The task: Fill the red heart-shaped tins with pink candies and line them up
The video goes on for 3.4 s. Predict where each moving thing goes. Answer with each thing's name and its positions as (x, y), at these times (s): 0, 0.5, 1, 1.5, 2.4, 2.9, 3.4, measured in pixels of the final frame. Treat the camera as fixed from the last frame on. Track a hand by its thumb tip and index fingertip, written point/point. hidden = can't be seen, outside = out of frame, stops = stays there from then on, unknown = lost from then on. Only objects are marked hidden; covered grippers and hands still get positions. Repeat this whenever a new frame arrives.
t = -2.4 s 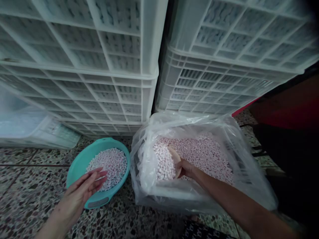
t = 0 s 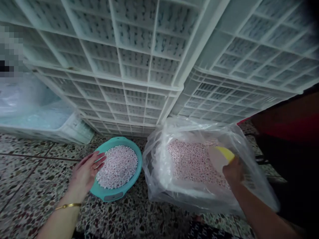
yellow plastic bowl: hidden hidden (184, 165) (199, 162) (111, 151) (112, 141) (215, 162)
left hand: (98, 156)/(98, 153) (102, 162)/(103, 160) (127, 161)/(125, 158) (124, 158)/(124, 156) (73, 163)/(77, 159) (69, 159)/(70, 158) (92, 157)/(93, 153)

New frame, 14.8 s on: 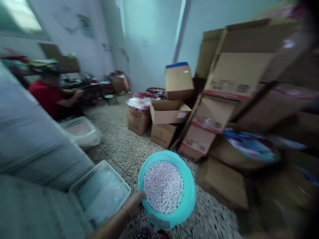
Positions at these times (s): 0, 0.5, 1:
teal plastic basin: (166, 189) (116, 158) (109, 137)
left hand: (144, 194)/(145, 186) (111, 167)/(107, 168) (111, 141)/(108, 144)

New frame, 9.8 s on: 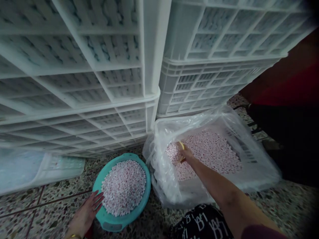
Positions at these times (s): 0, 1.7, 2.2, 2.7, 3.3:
yellow plastic bowl: hidden (113, 180) (106, 183) (216, 149) (182, 164)
left hand: (96, 195)/(99, 193) (97, 180)/(110, 172) unknown

